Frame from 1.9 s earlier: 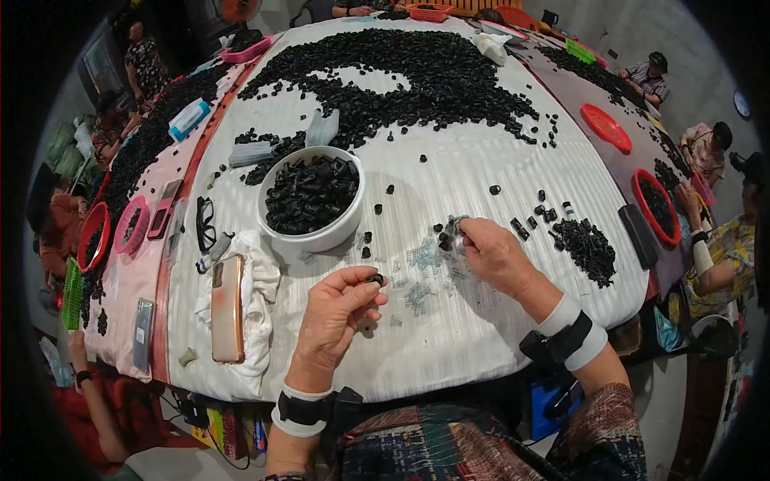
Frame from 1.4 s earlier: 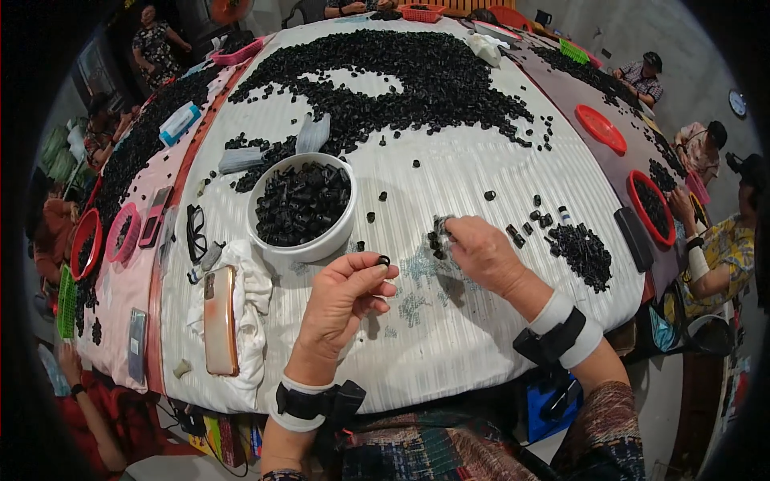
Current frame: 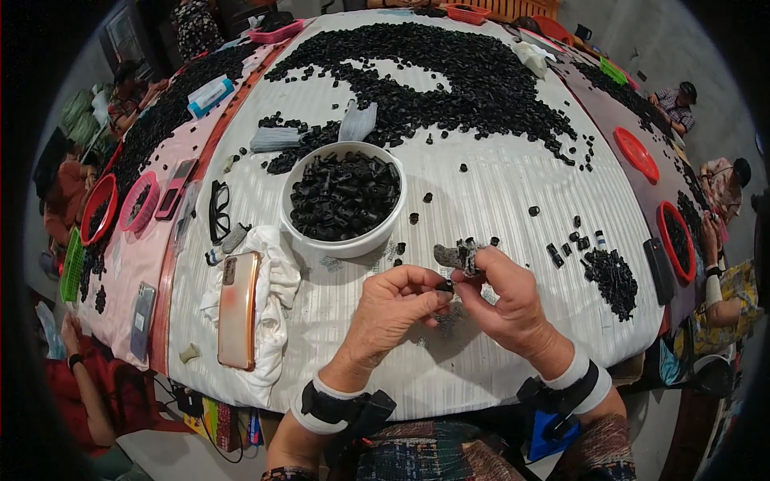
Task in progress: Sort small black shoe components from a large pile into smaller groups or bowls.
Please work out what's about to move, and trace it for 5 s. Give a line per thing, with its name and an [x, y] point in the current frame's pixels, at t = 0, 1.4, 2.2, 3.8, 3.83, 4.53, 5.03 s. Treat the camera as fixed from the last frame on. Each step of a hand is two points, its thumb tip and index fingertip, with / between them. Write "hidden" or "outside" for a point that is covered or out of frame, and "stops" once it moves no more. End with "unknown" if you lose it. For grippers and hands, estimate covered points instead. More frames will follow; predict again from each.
right hand: [463, 287]/[464, 269] [464, 285]/[466, 276] [473, 292]/[471, 282] [463, 278]/[468, 262] [462, 279]/[466, 264] [462, 282]/[462, 270] [447, 304]/[459, 272]

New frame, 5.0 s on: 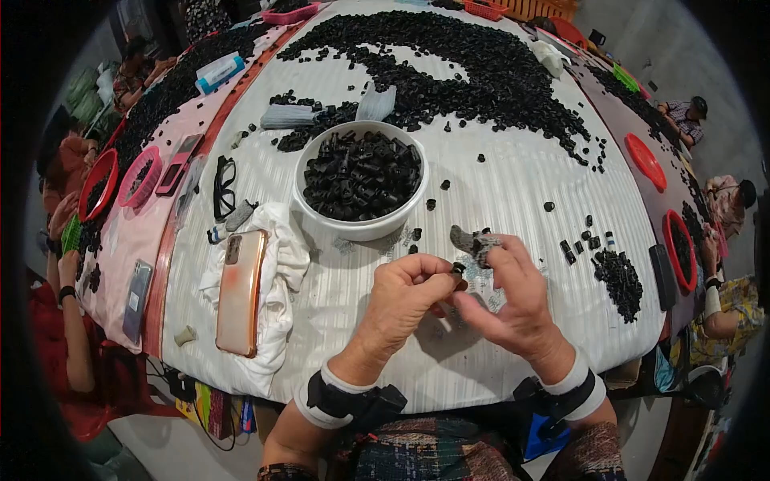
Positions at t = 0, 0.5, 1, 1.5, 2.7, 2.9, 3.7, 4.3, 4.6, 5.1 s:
small black plastic cap: [458, 268] [463, 288] [465, 285] [463, 286] hidden hidden hidden hidden hidden hidden
small black plastic cap: [549, 206] [549, 206] [549, 206] [549, 206] [549, 206] [549, 206] [549, 206] [539, 205] [524, 216] [462, 277]
left hand: [450, 277]/[454, 275] [457, 280]/[458, 281] [455, 277]/[460, 280] [453, 279]/[457, 279] [326, 175]/[333, 179] [310, 148]/[319, 150] [409, 231]/[412, 223] [422, 246]/[426, 242] [434, 253]/[438, 250] [450, 276]/[451, 268]
right hand: [464, 294]/[480, 262] [460, 297]/[473, 277] [464, 291]/[478, 279] [461, 292]/[477, 280] [499, 284]/[507, 272] [507, 272]/[514, 263] [504, 231]/[500, 222] [547, 205]/[540, 198] [530, 221]/[523, 194] [501, 277]/[498, 250]

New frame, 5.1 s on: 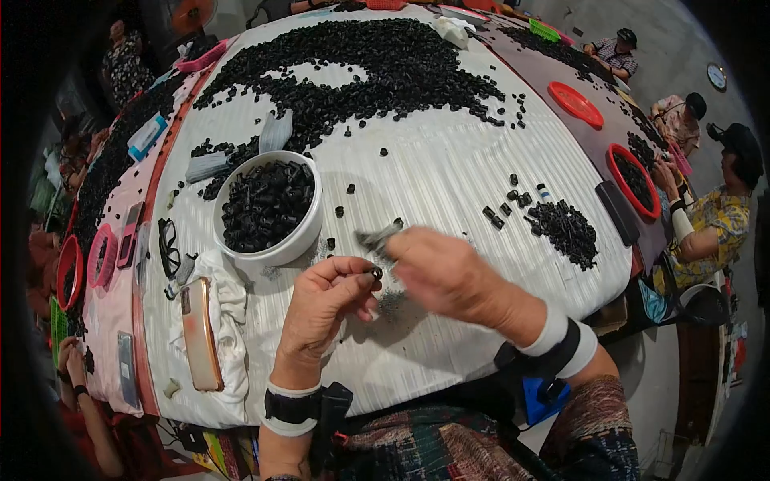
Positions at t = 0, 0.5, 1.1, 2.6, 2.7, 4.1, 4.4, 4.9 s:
small black plastic cap: [375, 274] [369, 266] [374, 270] [371, 261] stops
right hand: [408, 265]/[391, 241] [473, 238]/[461, 231] [405, 251]/[396, 218] [416, 245]/[411, 229] [421, 237]/[416, 221] [382, 242]/[381, 213] [376, 253]/[379, 236] [380, 257]/[382, 243]

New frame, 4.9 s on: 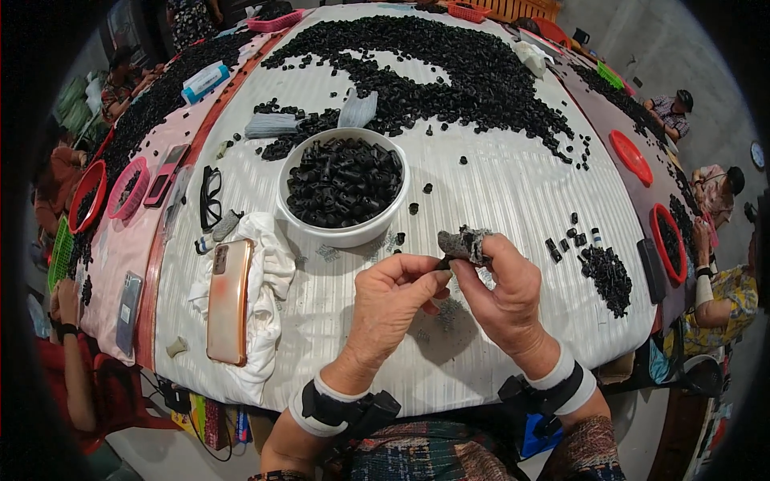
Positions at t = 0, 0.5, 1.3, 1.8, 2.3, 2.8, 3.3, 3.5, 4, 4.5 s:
small black plastic cap: [443, 265] [444, 266] [446, 271] [443, 277] [444, 287] [447, 286] [445, 287] [455, 289] [458, 293] hidden
left hand: [441, 273]/[441, 266] [443, 276]/[442, 267] [444, 279]/[442, 271] [437, 276]/[441, 274] [437, 278]/[441, 277] [442, 281]/[444, 279] [431, 270]/[441, 280] [440, 277]/[448, 283] [447, 283]/[451, 285] [326, 179]/[334, 178]
right hand: [458, 264]/[467, 250] [457, 266]/[467, 250] [459, 271]/[469, 260] [456, 282]/[464, 264] [436, 299]/[454, 273] [447, 295]/[461, 276] [444, 291]/[463, 284] [451, 291]/[466, 286] [456, 294]/[470, 277] [454, 287]/[469, 267]

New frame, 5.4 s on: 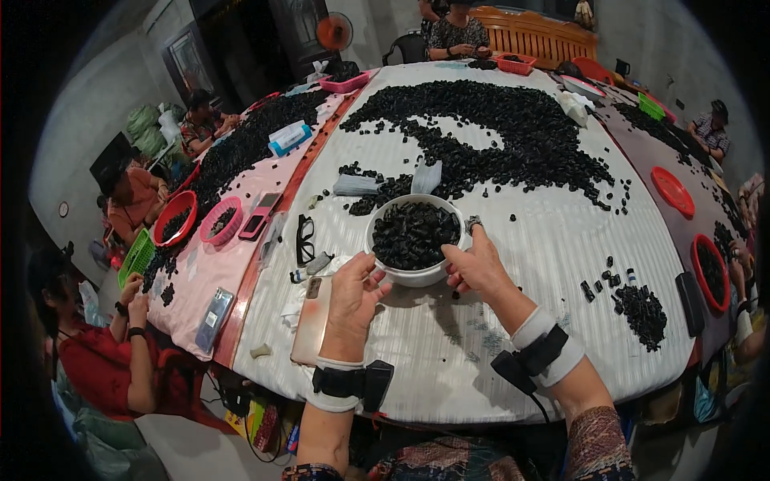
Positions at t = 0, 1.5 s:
white bowl of black components: [415, 238] [244, 394]
left hand: [369, 256]/[370, 255] [215, 409]/[221, 386]
right hand: [446, 246]/[462, 238] [275, 386]/[290, 363]

